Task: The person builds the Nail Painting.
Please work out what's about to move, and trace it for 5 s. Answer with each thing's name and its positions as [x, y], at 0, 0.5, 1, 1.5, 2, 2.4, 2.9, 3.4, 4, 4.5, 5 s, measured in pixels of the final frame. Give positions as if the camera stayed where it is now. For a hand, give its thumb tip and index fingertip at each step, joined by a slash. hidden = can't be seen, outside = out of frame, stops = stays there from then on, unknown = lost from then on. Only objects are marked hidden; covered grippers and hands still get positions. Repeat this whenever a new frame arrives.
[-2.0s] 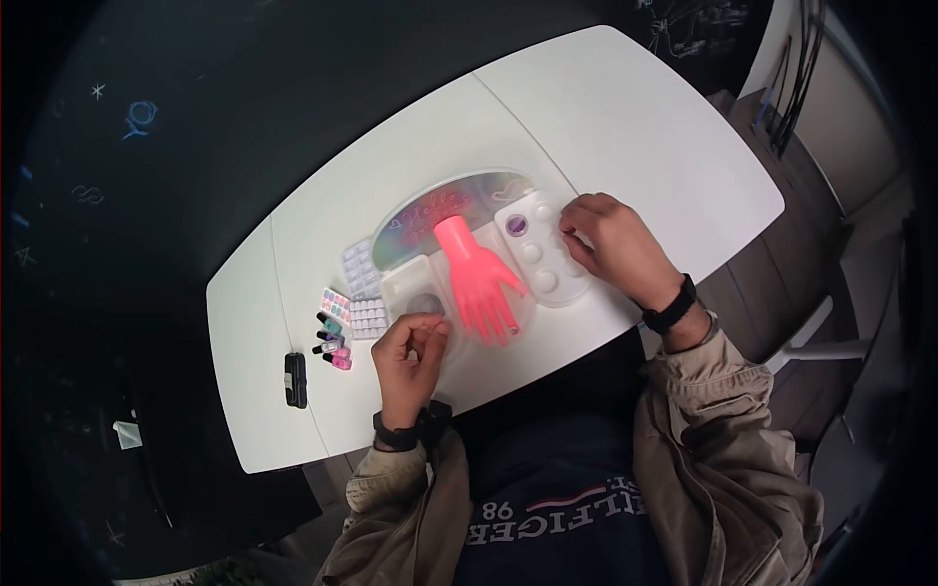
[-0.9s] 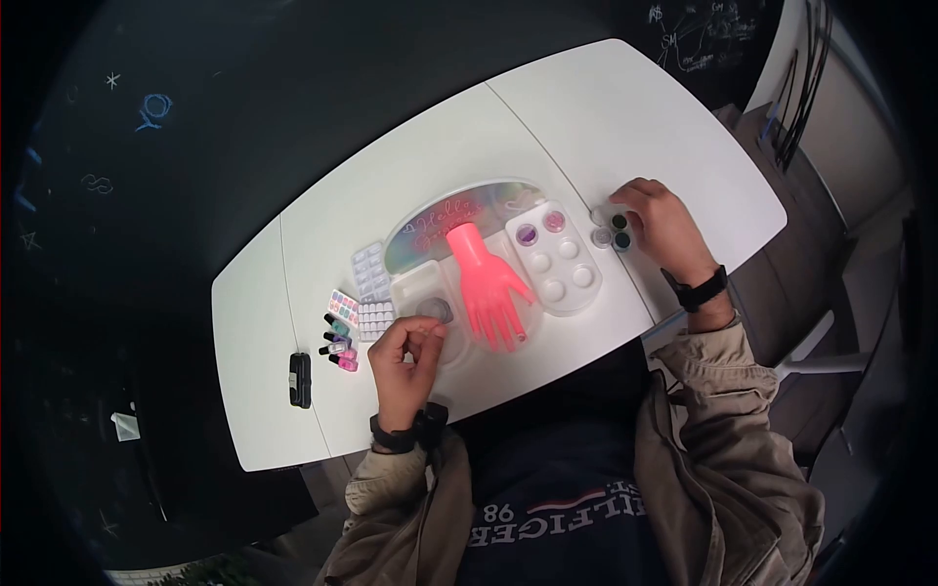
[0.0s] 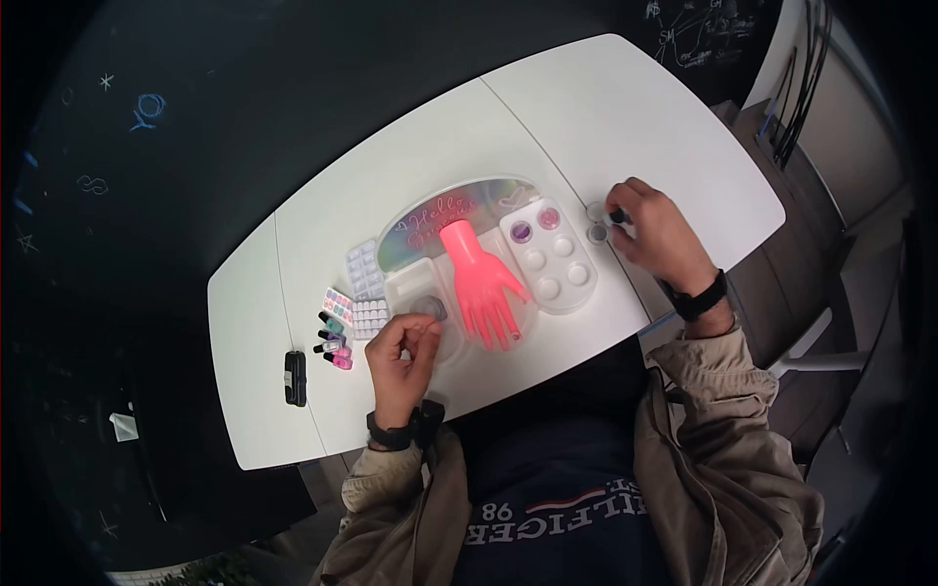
teal glitter pot: [578, 243] [531, 254] stops
green glitter pot: [617, 217] [617, 217] [617, 217] [613, 216] [614, 213] [567, 242] stops
silver glitter pot: [596, 231] [596, 231] [596, 231] [596, 231] [596, 231] [596, 232] [596, 232] [595, 233] [567, 258] [548, 290] [545, 288]
right hand: [622, 230]/[614, 210] [545, 271]/[537, 259] [546, 280]/[538, 263] [620, 218]/[614, 199] [619, 224]/[617, 211] [575, 255]/[571, 239] [572, 257]/[570, 247] [604, 238]/[605, 221] [576, 267]/[571, 248] [555, 301]/[557, 288] [552, 303]/[564, 298]

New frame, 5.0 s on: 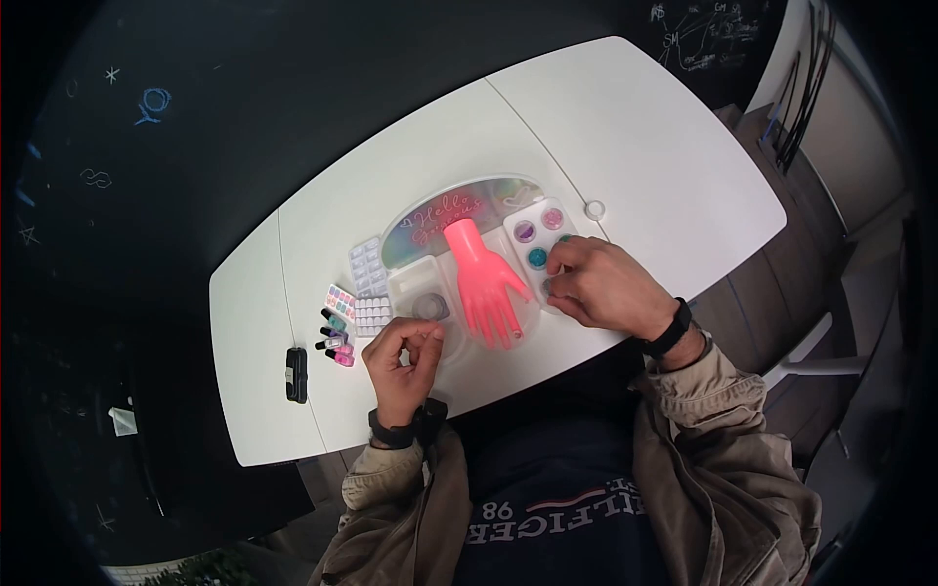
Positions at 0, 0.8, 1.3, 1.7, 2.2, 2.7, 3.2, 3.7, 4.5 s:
white glitter pot: [594, 209] [595, 217] [596, 221] [581, 271] stops
left hand: [438, 329]/[432, 327] [438, 329]/[432, 328] [437, 329]/[431, 327] [434, 330]/[428, 328] [436, 330]/[429, 329] [366, 322]/[358, 319] [325, 269]/[312, 255] [381, 263]/[351, 241] [391, 264]/[337, 257]
right hand: [555, 302]/[567, 298] [606, 233]/[592, 196] [603, 235]/[593, 217] [585, 283]/[582, 267] [580, 288]/[588, 276] [591, 291]/[602, 289] [605, 350]/[616, 354] stops

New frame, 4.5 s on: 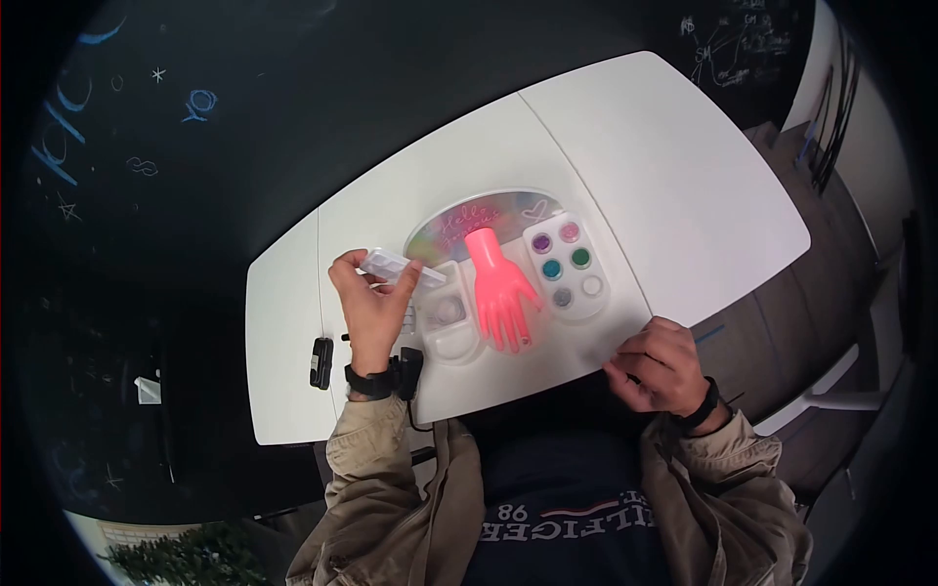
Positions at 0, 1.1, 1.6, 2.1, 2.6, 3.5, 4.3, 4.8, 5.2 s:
larger tray of false nails: [400, 268] [420, 267] [417, 258] stops
smaller tray of false nails: [407, 318] [407, 318] [402, 316] [397, 314] [389, 300] [404, 286] [423, 276] [432, 276] [431, 277]
colorful nail sheet: [365, 296] [365, 296] [365, 296] hidden hidden hidden hidden hidden [384, 298]
left hand: [413, 265]/[365, 256] [402, 274]/[388, 266] [422, 300]/[405, 298] [406, 314]/[377, 299] [395, 314]/[373, 284] [415, 277]/[407, 270] [409, 285]/[395, 280] [412, 285]/[414, 273] [378, 287]/[369, 274]

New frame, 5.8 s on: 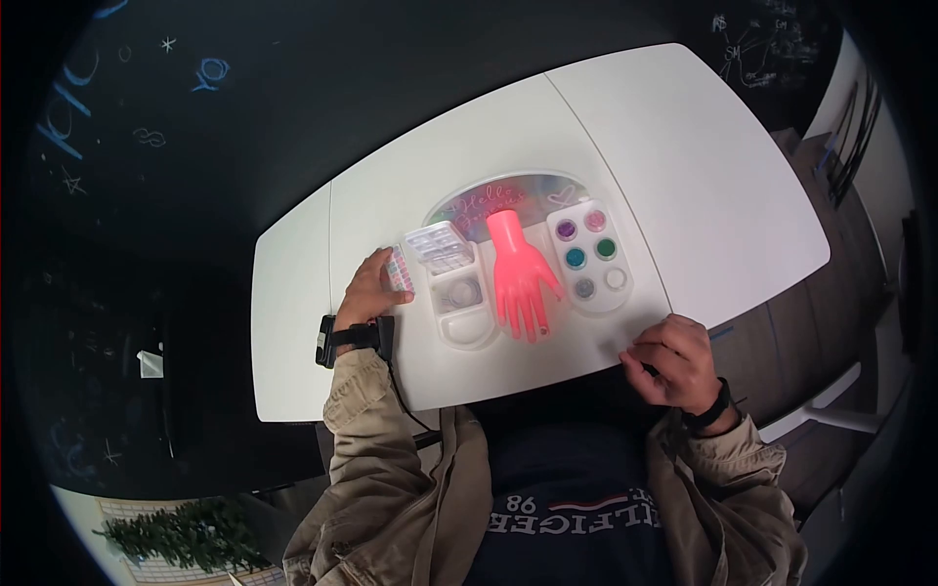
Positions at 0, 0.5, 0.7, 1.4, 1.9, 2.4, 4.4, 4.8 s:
colorful nail sheet: [399, 270] [401, 277] [382, 259] [407, 247] [436, 247] stops
small pink nail file: hidden hidden hidden [385, 278] [385, 278] [376, 275] [426, 266] [433, 269]
left hand: [408, 301]/[388, 252] [382, 271]/[373, 253] [350, 256]/[344, 246] [370, 251]/[371, 252] [403, 255]/[408, 251] [361, 271]/[366, 261] [420, 267]/[407, 266] [423, 273]/[418, 267]

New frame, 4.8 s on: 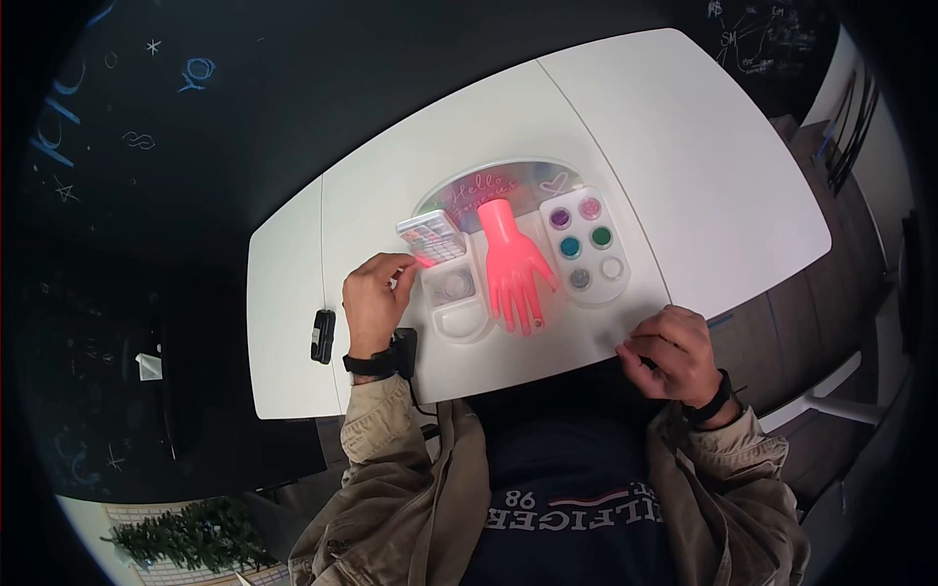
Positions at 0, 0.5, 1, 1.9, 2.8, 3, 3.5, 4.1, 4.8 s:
clear nail polish bottle: hidden [354, 315] [353, 315] [345, 323] [349, 326] [350, 330] hidden hidden [343, 333]
hot pink nail polish bottle: hidden [371, 324] [371, 324] [371, 324] [371, 324] [371, 324] [377, 324] [376, 334] [441, 320]
left hand: [414, 266]/[409, 260] [345, 280]/[341, 278] [344, 301]/[335, 300] [340, 314]/[331, 311] [342, 316]/[332, 314] [340, 310]/[328, 312] [372, 313]/[352, 314] [367, 318]/[352, 308] [437, 317]/[424, 298]
right hand: [625, 346]/[635, 350] [623, 350]/[632, 353] [613, 354]/[621, 357] [615, 353]/[625, 356] [614, 355]/[625, 359] [615, 356]/[626, 360] [615, 358]/[625, 361] [614, 359]/[625, 363] [606, 372]/[617, 377]

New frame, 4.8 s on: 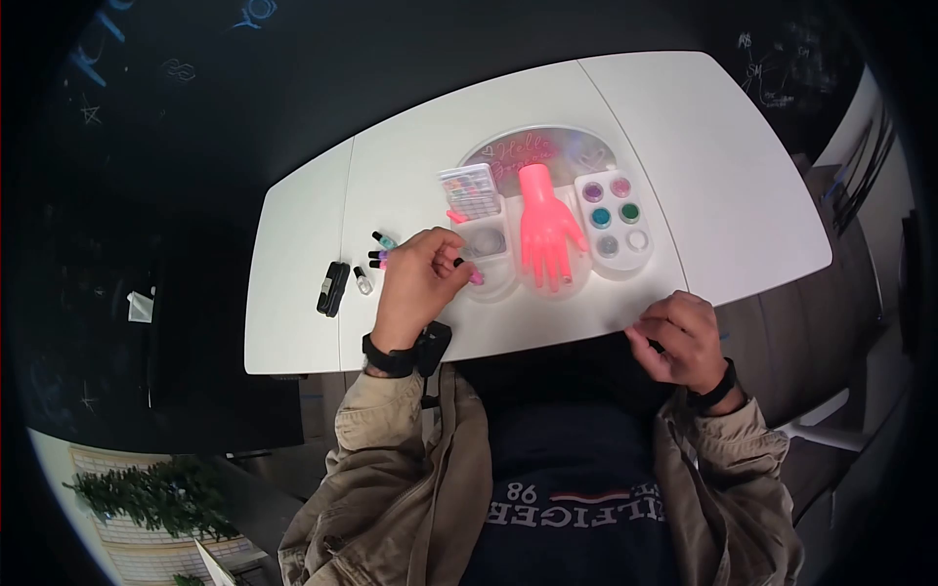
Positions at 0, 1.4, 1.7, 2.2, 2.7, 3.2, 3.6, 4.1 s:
light pink nail polish bottle: [377, 264] [377, 264] [387, 264] [393, 234] [476, 275] stops
left hand: [467, 266]/[458, 245] [375, 266]/[364, 255] [379, 274]/[374, 261] [388, 235]/[383, 225] [473, 272]/[479, 256] [458, 261]/[456, 244] [359, 241]/[354, 235] [377, 257]/[375, 248]
right hand: [633, 329]/[644, 332] [610, 361]/[619, 365] [610, 362]/[619, 366] [606, 355]/[615, 360] [607, 355]/[616, 360] [603, 355]/[614, 361] [601, 355]/[610, 360] [598, 354]/[605, 358]

